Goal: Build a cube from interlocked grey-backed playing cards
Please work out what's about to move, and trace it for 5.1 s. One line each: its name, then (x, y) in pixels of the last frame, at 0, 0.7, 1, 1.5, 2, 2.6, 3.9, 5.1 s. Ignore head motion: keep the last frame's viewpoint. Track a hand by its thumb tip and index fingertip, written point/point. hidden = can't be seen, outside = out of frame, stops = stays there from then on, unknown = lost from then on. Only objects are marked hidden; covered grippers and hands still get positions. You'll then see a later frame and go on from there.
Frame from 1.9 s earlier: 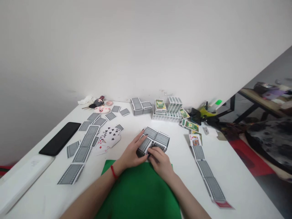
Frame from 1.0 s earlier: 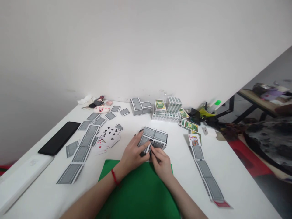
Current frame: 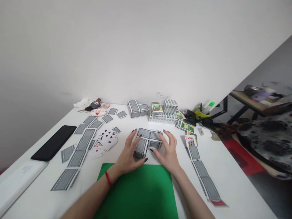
grey-backed playing card: hidden hidden hidden hidden hidden hidden (108, 140) (162, 141)
left hand: (144, 157)/(142, 137) (144, 153)/(139, 132) (144, 158)/(137, 130) (146, 158)/(139, 132) (146, 157)/(138, 132) (131, 142)/(134, 135) (116, 134)/(111, 133) (154, 156)/(157, 139)
right hand: (154, 149)/(157, 135) (153, 143)/(151, 133) (155, 139)/(156, 128) (160, 134)/(162, 127) (157, 129)/(151, 128) (166, 135)/(163, 133) (158, 138)/(153, 137) (166, 140)/(164, 140)

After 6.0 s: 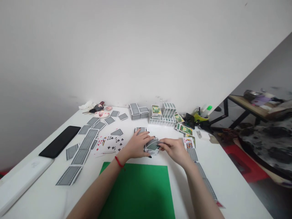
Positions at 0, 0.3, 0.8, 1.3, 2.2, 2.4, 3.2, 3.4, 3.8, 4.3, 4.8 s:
left hand: (152, 157)/(156, 139) (152, 157)/(156, 139) (152, 157)/(156, 139) (152, 157)/(155, 139) (151, 156)/(155, 139) (150, 155)/(155, 140) (149, 146)/(155, 143) (150, 148)/(156, 141) (150, 148)/(153, 144) stops
right hand: (160, 144)/(156, 146) (160, 144)/(157, 147) (160, 147)/(156, 149) (162, 148)/(157, 152) (158, 147)/(156, 150) (156, 148)/(154, 150) (157, 149)/(155, 151) (157, 148)/(155, 150) (157, 147)/(157, 149) (157, 149)/(158, 153) (158, 150)/(159, 154)

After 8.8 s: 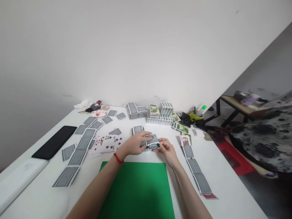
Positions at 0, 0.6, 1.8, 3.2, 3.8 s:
left hand: (146, 146)/(154, 140) (144, 145)/(155, 143) (153, 146)/(157, 141) (154, 148)/(157, 144) (151, 148)/(154, 144)
right hand: (159, 144)/(158, 148) (157, 145)/(160, 148) (157, 147)/(159, 148) (156, 150)/(157, 134) (150, 150)/(153, 135)

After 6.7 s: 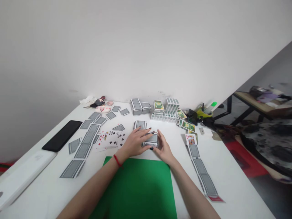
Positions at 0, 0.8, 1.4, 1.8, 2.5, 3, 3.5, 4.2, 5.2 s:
left hand: (151, 146)/(153, 137) (151, 147)/(152, 135) (152, 147)/(153, 138) (151, 146)/(153, 142) (147, 155)/(150, 135) stops
right hand: (152, 147)/(158, 131) (151, 149)/(155, 133) (151, 148)/(155, 134) (151, 148)/(155, 135) (146, 156)/(150, 140) (149, 154)/(147, 152) (150, 154)/(147, 153) (148, 154)/(147, 151) (150, 147)/(152, 142)

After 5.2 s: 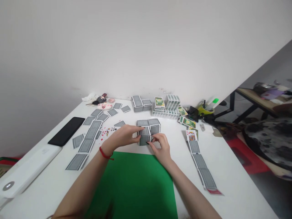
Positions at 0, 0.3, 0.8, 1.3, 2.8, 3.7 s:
grey-backed playing card: hidden hidden hidden (123, 134) (147, 144) (161, 136)
left hand: (139, 137)/(145, 131) (139, 134)/(144, 131) (126, 135)/(130, 128) (127, 132)/(126, 132) (136, 131)/(137, 127) (139, 135)/(142, 131)
right hand: (151, 142)/(152, 137) (151, 142)/(152, 135) (150, 143)/(148, 138) (157, 141)/(156, 134) (154, 144)/(151, 146) (167, 137)/(165, 139)

